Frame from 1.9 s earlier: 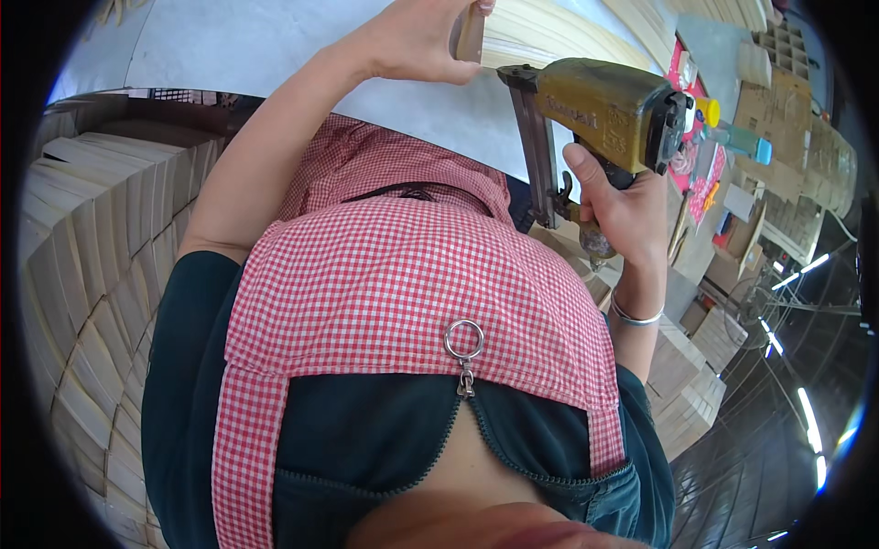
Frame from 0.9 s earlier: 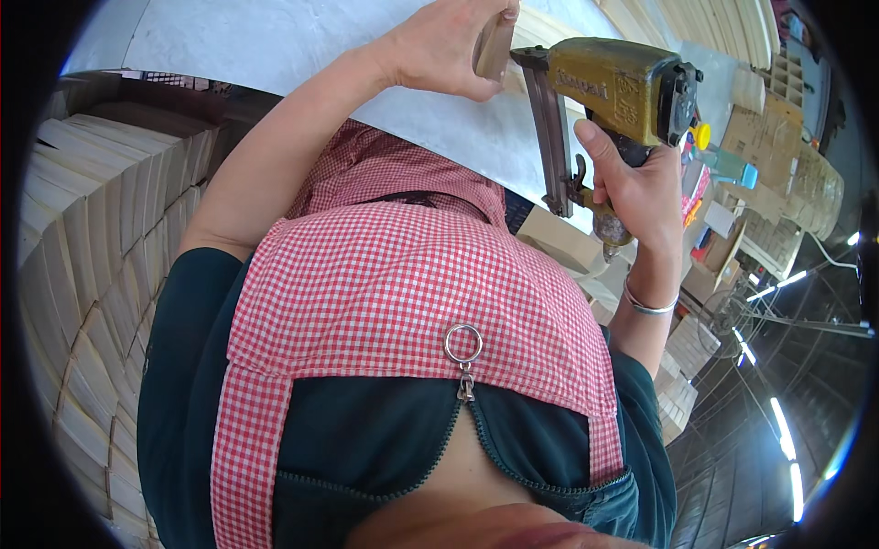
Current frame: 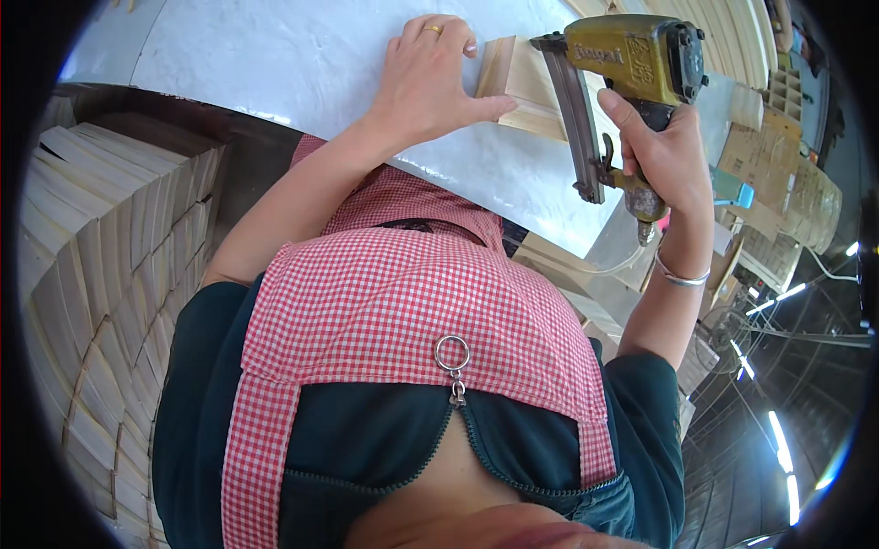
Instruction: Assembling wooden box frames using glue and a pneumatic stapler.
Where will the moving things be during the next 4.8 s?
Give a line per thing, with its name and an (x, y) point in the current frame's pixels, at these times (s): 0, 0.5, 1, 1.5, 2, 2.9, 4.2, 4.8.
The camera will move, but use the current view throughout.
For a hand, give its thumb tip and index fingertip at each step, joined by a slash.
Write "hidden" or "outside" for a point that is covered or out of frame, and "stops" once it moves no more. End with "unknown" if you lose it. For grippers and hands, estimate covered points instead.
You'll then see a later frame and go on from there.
yellow pneumatic stapler: (625, 93) (629, 79) (678, 134) (676, 135) (686, 130) (637, 197) hidden hidden
wooden box with base: (536, 88) (538, 89) (567, 103) (566, 102) (562, 101) (594, 78) hidden hidden
left hand: (498, 100)/(465, 56) (495, 102)/(463, 58) (553, 124)/(571, 84) (549, 120)/(570, 88) (544, 117)/(568, 82) (521, 94)/(531, 54) unknown
right hand: (603, 100)/(617, 125) (608, 85)/(626, 117) (659, 128)/(665, 159) (658, 134)/(664, 160) (668, 117)/(673, 140) (625, 213)/(641, 211) (540, 87)/(535, 68) (547, 109)/(533, 96)

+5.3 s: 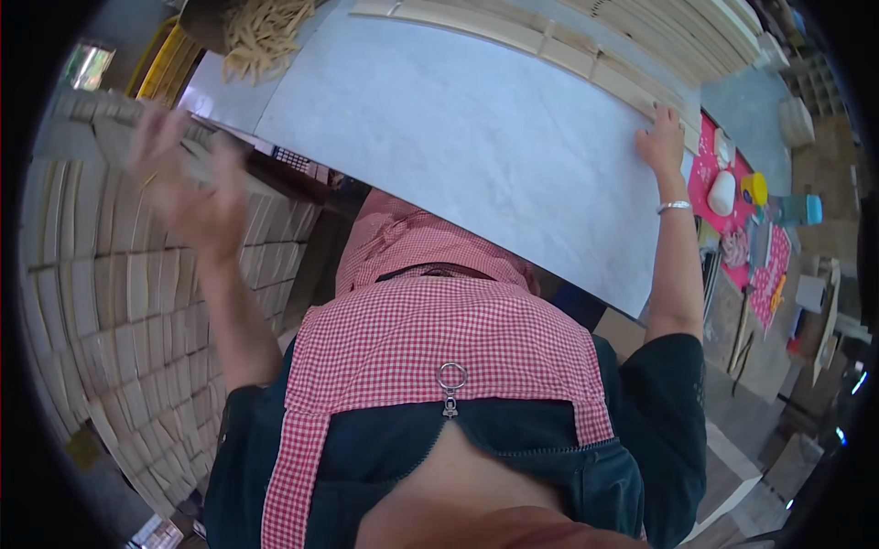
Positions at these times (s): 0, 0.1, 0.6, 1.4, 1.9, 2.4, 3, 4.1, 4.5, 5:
folding wooden frame strip: (540, 48) (543, 47) (514, 53) (494, 73) (449, 119) (441, 110) (393, 113) (397, 124) (391, 120) (428, 121)
tan rubber band: hidden hidden hidden hidden hidden hidden hidden (306, 34) (347, 44) (420, 68)
left hand: (207, 150)/(190, 107) (304, 101)/(306, 53) (354, 22)/outside (378, 73)/(384, 68) (392, 85)/(394, 78) (388, 138)/(384, 86) (391, 158)/(384, 94) (404, 174)/(399, 104) (403, 177)/(401, 106) (396, 166)/(387, 94)
right hand: (645, 128)/(652, 106) (649, 131)/(655, 109) (654, 141)/(654, 133) (547, 163)/(543, 146) (462, 143)/(475, 134) (465, 139)/(478, 132) (315, 52)/(322, 45) (306, 33)/(312, 29) outside (402, 50)/(407, 53)

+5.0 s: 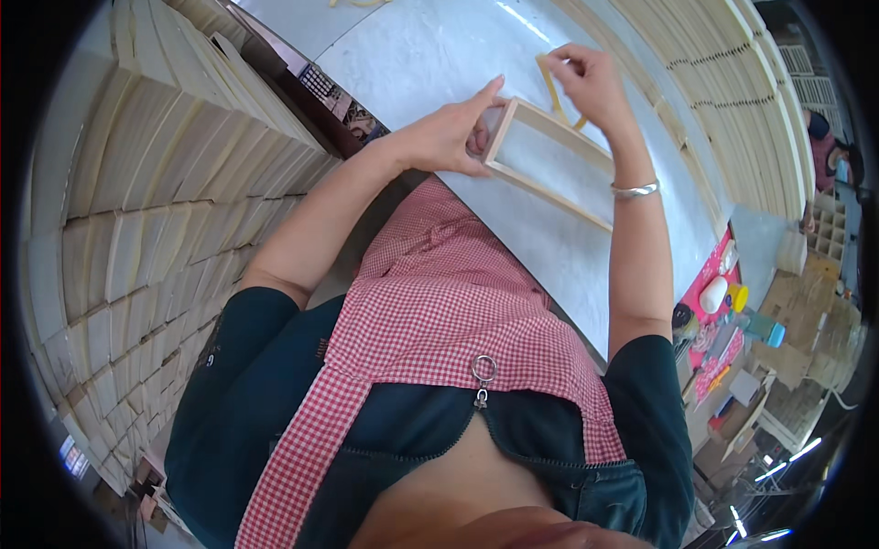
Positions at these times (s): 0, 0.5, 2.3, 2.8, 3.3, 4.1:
folding wooden frame strip: (556, 162) (587, 174) (565, 171) (569, 173) (570, 184) (568, 174)
tan rubber band: (554, 91) (518, 116) hidden hidden hidden hidden
left hand: (482, 172)/(504, 93) (479, 167)/(505, 97) (478, 135)/(477, 139) (478, 139)/(476, 129) (471, 161)/(477, 143) (424, 138)/(427, 125)
right hand: (548, 62)/(547, 65) (518, 154)/(524, 153) (635, 234)/(639, 207) (632, 233)/(644, 211) (634, 255)/(637, 239) (713, 272)/(725, 287)

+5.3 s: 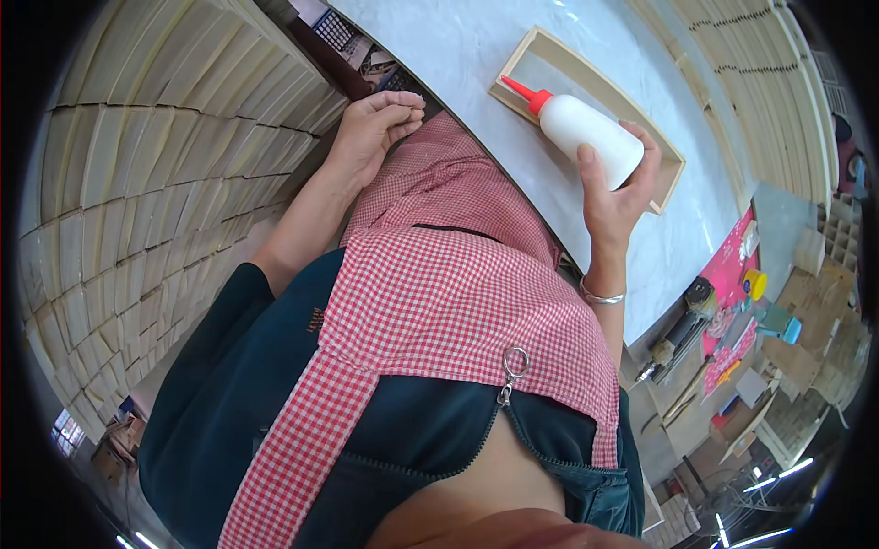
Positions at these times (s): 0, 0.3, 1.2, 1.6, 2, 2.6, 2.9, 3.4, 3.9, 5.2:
white glue bottle with red nozzle: (585, 135) (589, 123) (639, 118) (678, 174) (703, 220) (699, 249) (684, 277) (594, 163) (616, 185) (737, 283)
left hand: (407, 108)/(419, 100) (408, 106)/(420, 98) (408, 111)/(417, 106) (410, 112)/(419, 106) (411, 113)/(419, 106) (407, 114)/(416, 106) (406, 111)/(416, 102) (389, 114)/(399, 107) (389, 115)/(399, 109) (378, 102)/(388, 96)
right hand: (577, 148)/(624, 124) (580, 133)/(628, 112) (628, 124)/(671, 119) (671, 174)/(703, 177) (698, 220)/(723, 229) (694, 248)/(721, 258) (681, 277)/(708, 284) (588, 171)/(634, 161) (609, 188)/(653, 182) (732, 279)/(734, 301)

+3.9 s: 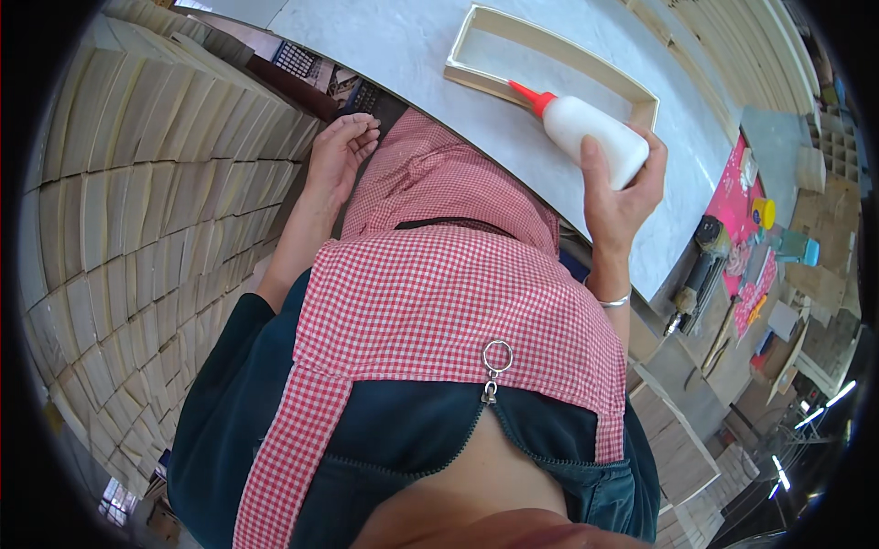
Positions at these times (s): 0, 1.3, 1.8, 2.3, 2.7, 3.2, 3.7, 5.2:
folding wooden frame strip: (552, 75) (552, 75) (552, 75) (552, 75) (552, 75) (552, 75) (552, 75) (533, 107)
white glue bottle with red nozzle: (591, 137) (743, 213) stops
thin wooden base panel: hidden hidden hidden (703, 469) (694, 493) (673, 103) (535, 63) (566, 76)
left hand: (358, 126)/(366, 117) (345, 116)/(355, 108) (384, 94)/(386, 94) (445, 107)/(450, 105) (438, 115)/(444, 111) (433, 83)/(431, 65) (450, 75)/(443, 62) (431, 62)/(429, 51)
right hand: (584, 142)/(628, 126) (738, 211)/(746, 233) (751, 223)/(757, 239) (708, 490)/(683, 506) (718, 482)/(699, 494) (694, 202)/(728, 137) (611, 119)/(598, 47) (638, 163)/(638, 161)

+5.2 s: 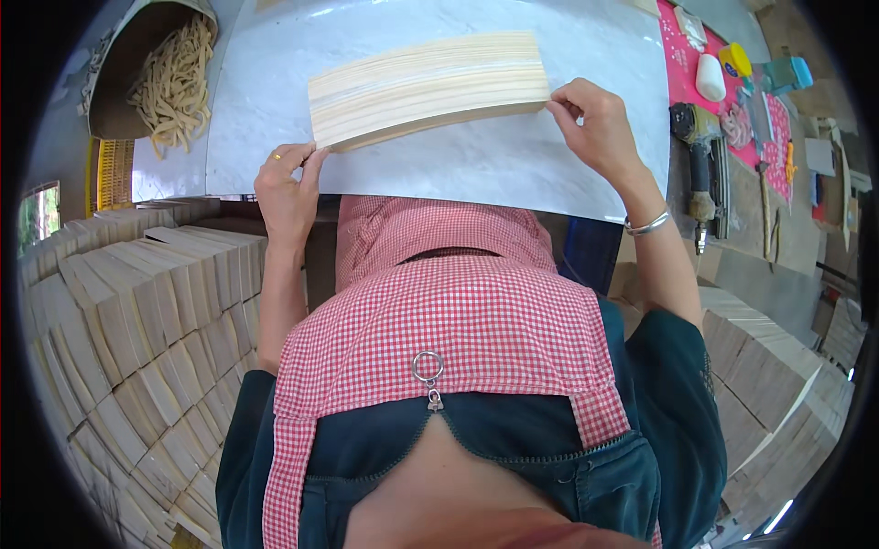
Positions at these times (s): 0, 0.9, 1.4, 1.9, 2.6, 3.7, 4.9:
yellow pneumatic stapler: (698, 158) (698, 158) (698, 158) (700, 145) (690, 114) (603, 56) (573, 0)
folding wooden frame strip: (433, 124) (504, 108) (511, 106) (518, 105) (448, 109) (444, 120) (439, 123)
left hand: (321, 154)/(315, 145) (484, 104)/(470, 68) (489, 108)/(473, 73) (497, 98)/(482, 68) (524, 76)/(497, 51) (529, 73)/(509, 38) (522, 73)/(508, 43)
right hand: (557, 106)/(557, 103) (522, 47)/(525, 42) (521, 47)/(521, 49) (685, 153)/(711, 150) (678, 126)/(691, 149) (609, 66)/(630, 89) (578, 10)/(617, 35)

